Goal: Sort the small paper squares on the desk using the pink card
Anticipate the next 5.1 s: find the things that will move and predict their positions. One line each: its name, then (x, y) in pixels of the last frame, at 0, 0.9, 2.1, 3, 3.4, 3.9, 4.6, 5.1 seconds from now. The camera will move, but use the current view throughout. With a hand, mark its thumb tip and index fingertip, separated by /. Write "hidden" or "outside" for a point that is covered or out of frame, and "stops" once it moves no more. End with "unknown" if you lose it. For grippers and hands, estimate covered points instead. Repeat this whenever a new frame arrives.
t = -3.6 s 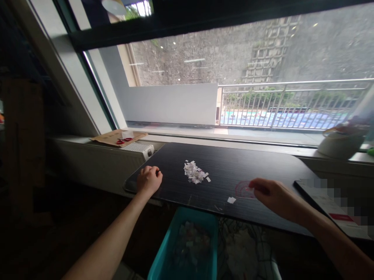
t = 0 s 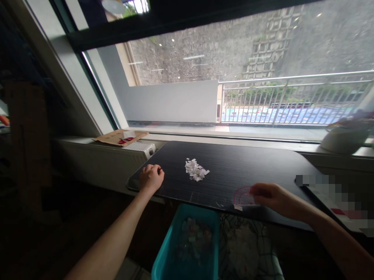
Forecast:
pink translucent protractor card: (244, 197) (240, 194) (227, 179) (222, 181) (222, 183) (221, 186) (218, 185) (220, 192)
small grey paper square: hidden hidden hidden (212, 188) (213, 189) (208, 189) (208, 190) (206, 200)
right hand: (254, 199)/(252, 199) (247, 194)/(244, 195) (236, 180)/(232, 180) (231, 182)/(227, 182) (230, 183)/(226, 183) (229, 188)/(227, 189) (225, 188)/(222, 187) (227, 194)/(225, 194)

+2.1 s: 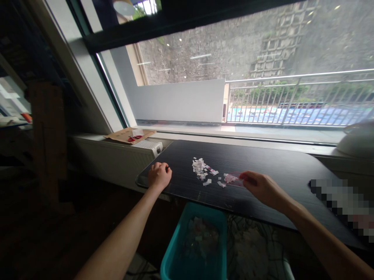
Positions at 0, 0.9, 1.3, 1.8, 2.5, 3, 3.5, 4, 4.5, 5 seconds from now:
pink translucent protractor card: (235, 180) (230, 182) (229, 184) (228, 187) (226, 185) (227, 193) (223, 196) (219, 201) (211, 181) (227, 177)
small grey paper square: hidden (219, 189) (220, 190) (216, 189) (215, 190) (213, 201) (210, 201) hidden hidden hidden
right hand: (244, 181)/(240, 181) (239, 183)/(234, 183) (238, 185)/(233, 184) (237, 190)/(234, 190) (233, 189)/(230, 189) (235, 196)/(232, 196) (231, 199)/(228, 199) (229, 201)/(226, 201) (221, 182)/(217, 184) (236, 178)/(231, 180)

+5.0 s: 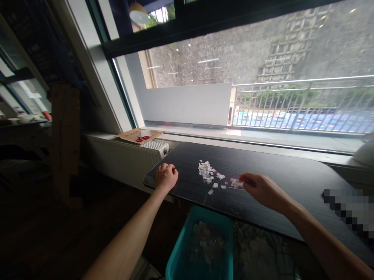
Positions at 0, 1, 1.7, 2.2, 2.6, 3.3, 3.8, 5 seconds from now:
pink translucent protractor card: (234, 182) (237, 183) (264, 207) (273, 212) (277, 215) (220, 185) (217, 196) (245, 184)
white paper square: (215, 185) (215, 185) (261, 215) (286, 225) hidden hidden hidden hidden
small grey paper piece: (210, 191) (210, 191) (210, 191) (210, 191) (210, 191) (211, 191) (210, 200) hidden
right hand: (244, 183)/(239, 184) (245, 183)/(240, 184) (279, 207)/(276, 216) (288, 215)/(283, 221) (295, 219)/(285, 222) (231, 190)/(226, 192) (229, 196)/(226, 198) (255, 186)/(250, 187)

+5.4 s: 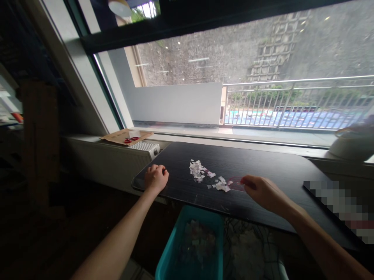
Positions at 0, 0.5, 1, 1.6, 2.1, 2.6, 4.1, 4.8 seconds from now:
pink translucent protractor card: (236, 184) (247, 189) (251, 191) (248, 193) (260, 213) (259, 199) (253, 205) (256, 209)
white paper square: hidden (237, 194) (240, 196) (245, 200) (245, 200) (246, 203) (246, 214) (246, 214)
small white paper piece: hidden (231, 190) (237, 199) (238, 201) (249, 220) hidden hidden hidden
right hand: (246, 185)/(242, 187) (256, 190)/(252, 192) (262, 193)/(257, 194) (260, 196)/(256, 198) (272, 213)/(270, 221) (269, 202)/(265, 203) (265, 209)/(261, 210) (269, 213)/(263, 213)

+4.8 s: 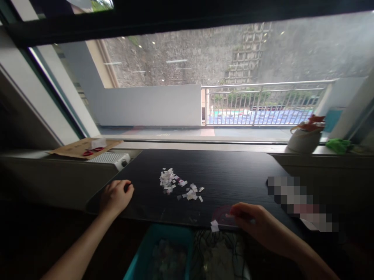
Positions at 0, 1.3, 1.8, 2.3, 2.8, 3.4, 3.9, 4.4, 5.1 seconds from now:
pink translucent protractor card: (224, 217) (224, 217) (223, 216) (221, 216) (218, 216) (186, 195) (175, 215) (171, 219) (207, 192)
small grey paper square: (179, 198) (179, 198) (179, 198) (179, 198) (179, 198) (178, 201) (164, 216) hidden hidden
right hand: (236, 219)/(231, 220) (234, 219)/(231, 220) (231, 217)/(229, 218) (230, 218)/(229, 219) (225, 214)/(223, 214) (196, 198)/(193, 198) (186, 216)/(182, 217) (182, 218)/(177, 220) (215, 195)/(212, 193)

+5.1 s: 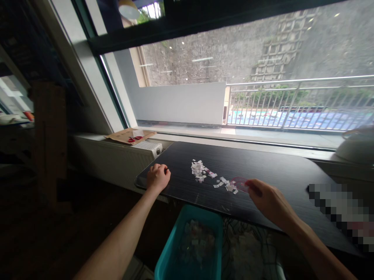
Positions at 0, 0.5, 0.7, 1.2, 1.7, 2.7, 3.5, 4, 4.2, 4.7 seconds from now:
pink translucent protractor card: (239, 185) (234, 191) (241, 188) (244, 186) (247, 184) (254, 188) (254, 186) (245, 189) stops
right hand: (249, 189)/(243, 187) (245, 193)/(240, 193) (252, 191)/(247, 190) (255, 192)/(249, 190) (258, 187)/(252, 186) (266, 192)/(259, 191) (268, 192)/(261, 191) (256, 191)/(250, 191) stops

